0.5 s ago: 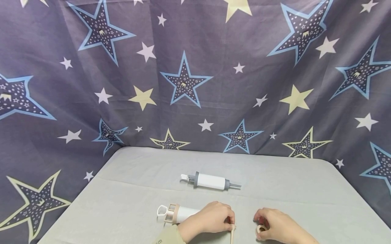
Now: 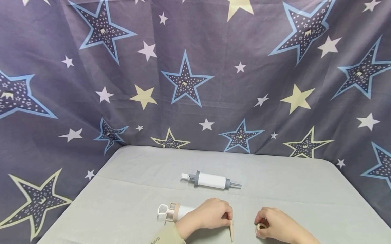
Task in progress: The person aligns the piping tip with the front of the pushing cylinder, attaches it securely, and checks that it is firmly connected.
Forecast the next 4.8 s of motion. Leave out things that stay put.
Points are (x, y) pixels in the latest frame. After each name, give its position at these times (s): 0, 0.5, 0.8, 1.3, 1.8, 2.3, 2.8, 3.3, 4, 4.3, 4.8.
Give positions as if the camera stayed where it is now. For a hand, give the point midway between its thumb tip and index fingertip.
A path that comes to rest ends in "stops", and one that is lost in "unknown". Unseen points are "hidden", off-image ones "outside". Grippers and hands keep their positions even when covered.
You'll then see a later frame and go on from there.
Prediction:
beige long piping tip: (232, 231) (233, 227) (232, 223) (232, 211) (231, 199) (232, 190) (234, 187) (236, 189) (238, 190) stops
beige coupler ring: (261, 229) (260, 228) (260, 220) (254, 209) (248, 199) (241, 192) (238, 190) stops
left hand: (226, 221) (227, 218) (227, 214) (225, 203) (224, 193) (222, 185) (224, 183) (228, 187) (230, 189) (231, 190) (223, 191)
right hand: (251, 228) (252, 226) (252, 218) (248, 205) (241, 196) (234, 191) stops

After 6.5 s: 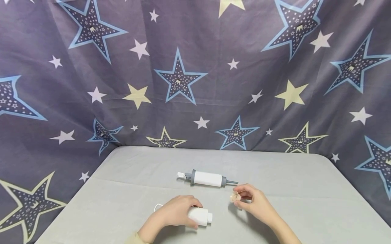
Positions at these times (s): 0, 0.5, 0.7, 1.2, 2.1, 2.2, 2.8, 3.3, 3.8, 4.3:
white piping cylinder with beige collar and plunger: (186, 213) (186, 213) (187, 210) (189, 202) (200, 195) (200, 195) (202, 196) stops
left hand: (196, 217) (196, 216) (198, 213) (200, 201) (210, 195) (211, 195) (213, 196) (214, 197) stops
right hand: (230, 195) (230, 195) (230, 195) (229, 197) (223, 195) (223, 195) (223, 196) stops

